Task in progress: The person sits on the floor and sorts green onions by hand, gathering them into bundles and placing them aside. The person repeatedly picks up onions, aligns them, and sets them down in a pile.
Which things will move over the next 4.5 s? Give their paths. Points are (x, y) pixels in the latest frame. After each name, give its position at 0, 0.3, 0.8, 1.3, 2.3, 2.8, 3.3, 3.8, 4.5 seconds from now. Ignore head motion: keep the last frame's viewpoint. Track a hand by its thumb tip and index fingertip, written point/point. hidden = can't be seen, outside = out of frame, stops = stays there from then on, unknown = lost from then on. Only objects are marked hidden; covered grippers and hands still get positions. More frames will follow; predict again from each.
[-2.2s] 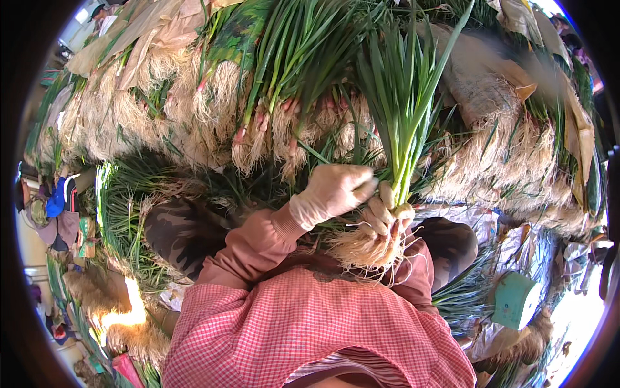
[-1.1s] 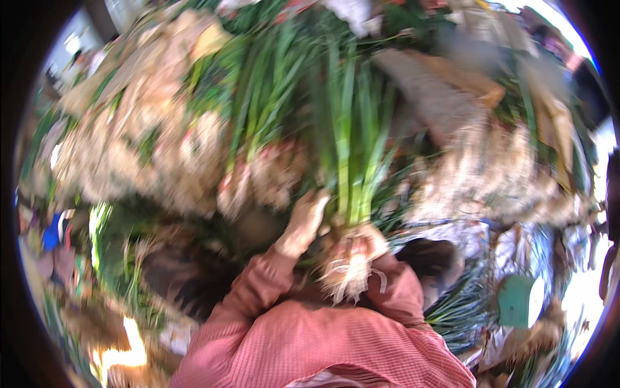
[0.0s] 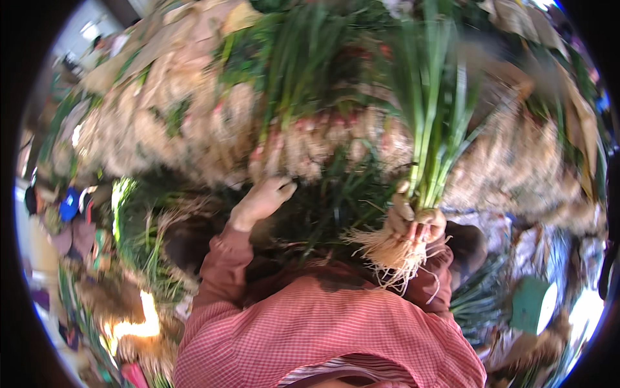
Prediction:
bunch of green onions: (426, 170) (387, 162) (395, 164) (378, 175) (391, 162) (400, 165) (387, 160) (383, 162) (408, 173)
green onion: hidden (282, 97) (257, 105) (358, 175) hidden hidden hidden hidden hidden
green onion: hidden hidden hidden hidden (279, 98) (282, 90) (270, 71) (348, 142) (383, 165)
left hand: (292, 179)/(283, 181) (282, 121)/(272, 111) (260, 132)/(266, 112) (343, 208)/(341, 201) (316, 181)/(314, 169) (286, 126)/(278, 132) (258, 110)/(252, 107) (358, 177)/(360, 178) (337, 188)/(328, 201)
right hand: (421, 211)/(400, 188) (376, 196)/(362, 180) (391, 201)/(372, 189) (371, 213)/(360, 211) (380, 203)/(361, 187) (379, 209)/(366, 192) (382, 204)/(356, 180) (377, 214)/(357, 199) (412, 238)/(391, 217)

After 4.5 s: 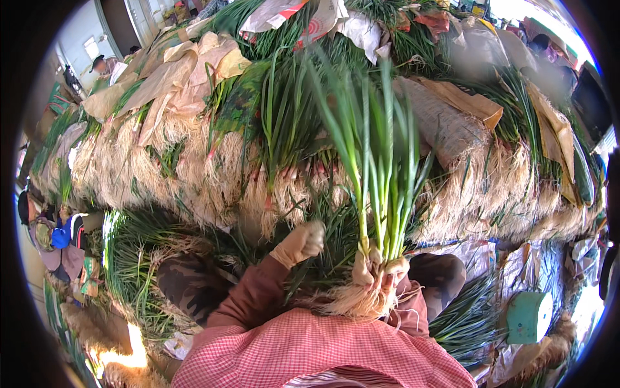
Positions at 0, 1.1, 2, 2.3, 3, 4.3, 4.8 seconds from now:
bunch of green onions: (384, 213) (359, 212) (362, 202) (361, 195) (361, 194) (364, 212) (363, 212)
green onion: hidden (332, 190) (347, 201) hidden hidden hidden hidden
green onion: hidden hidden hidden (283, 140) (257, 109) (339, 193) (347, 208)
left hand: (321, 231)/(313, 243) (337, 219)/(330, 218) (327, 227)/(326, 223) (293, 168)/(282, 163) (245, 145)/(249, 135) (340, 216)/(343, 210) (337, 234)/(334, 230)
right hand: (391, 271)/(370, 254) (352, 252)/(341, 239) (370, 262)/(357, 256) (369, 239)/(336, 223) (356, 245)/(339, 232) (359, 249)/(342, 244) (357, 248)/(344, 247)

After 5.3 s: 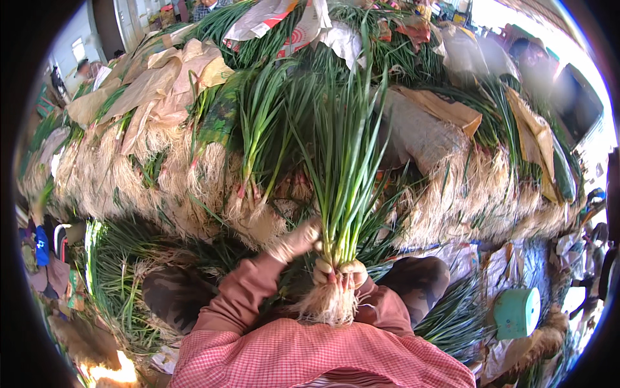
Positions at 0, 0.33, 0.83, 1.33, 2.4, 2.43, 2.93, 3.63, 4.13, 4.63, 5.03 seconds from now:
bunch of green onions: (342, 213) (340, 209) (356, 194) (339, 211) (348, 221) (350, 221) (343, 218) (358, 219) (348, 220) (341, 227) (342, 226)
green onion: (250, 155) (250, 155) (249, 158) (233, 129) (248, 182) (258, 185) (315, 217) (346, 220) hidden hidden hidden
green onion: hidden hidden hidden hidden hidden hidden (271, 182) (271, 182) (275, 160) (307, 217) (317, 220)
left hand: (324, 223)/(331, 222) (309, 250)/(325, 259) (260, 185)/(243, 175) (229, 152)/(223, 139) (246, 201)/(236, 175) (264, 205)/(255, 181) (321, 237)/(319, 216) (289, 284)/(285, 285) (261, 176)/(258, 172) (307, 238)/(300, 229) (309, 239)/(306, 241)
right hand: (352, 268)/(322, 253) (352, 252)/(320, 234) (357, 245)/(334, 225) (334, 252)/(310, 236) (349, 258)/(332, 244) (349, 258)/(331, 245) (339, 258)/(319, 250) (359, 261)/(337, 242) (352, 253)/(319, 237) (337, 260)/(314, 253) (342, 258)/(322, 253)

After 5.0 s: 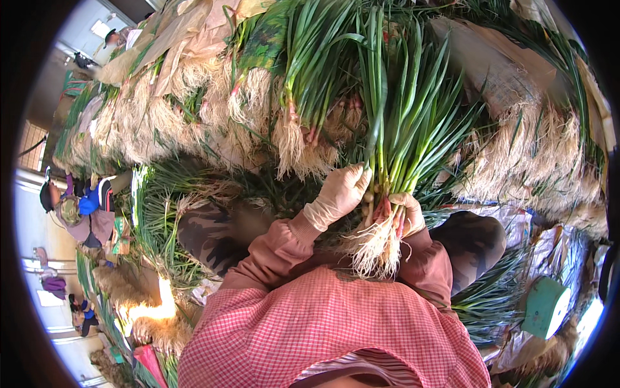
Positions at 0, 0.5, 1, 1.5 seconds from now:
bunch of green onions: (399, 160) (429, 146) (593, 275) (466, 298)
left hand: (362, 172)/(358, 174) (362, 195)/(363, 175) (386, 192)/(379, 202) (270, 140)/(277, 143)
right hand: (395, 198)/(375, 188) (424, 202)/(393, 169) (589, 285)/(577, 280) (468, 297)/(460, 296)

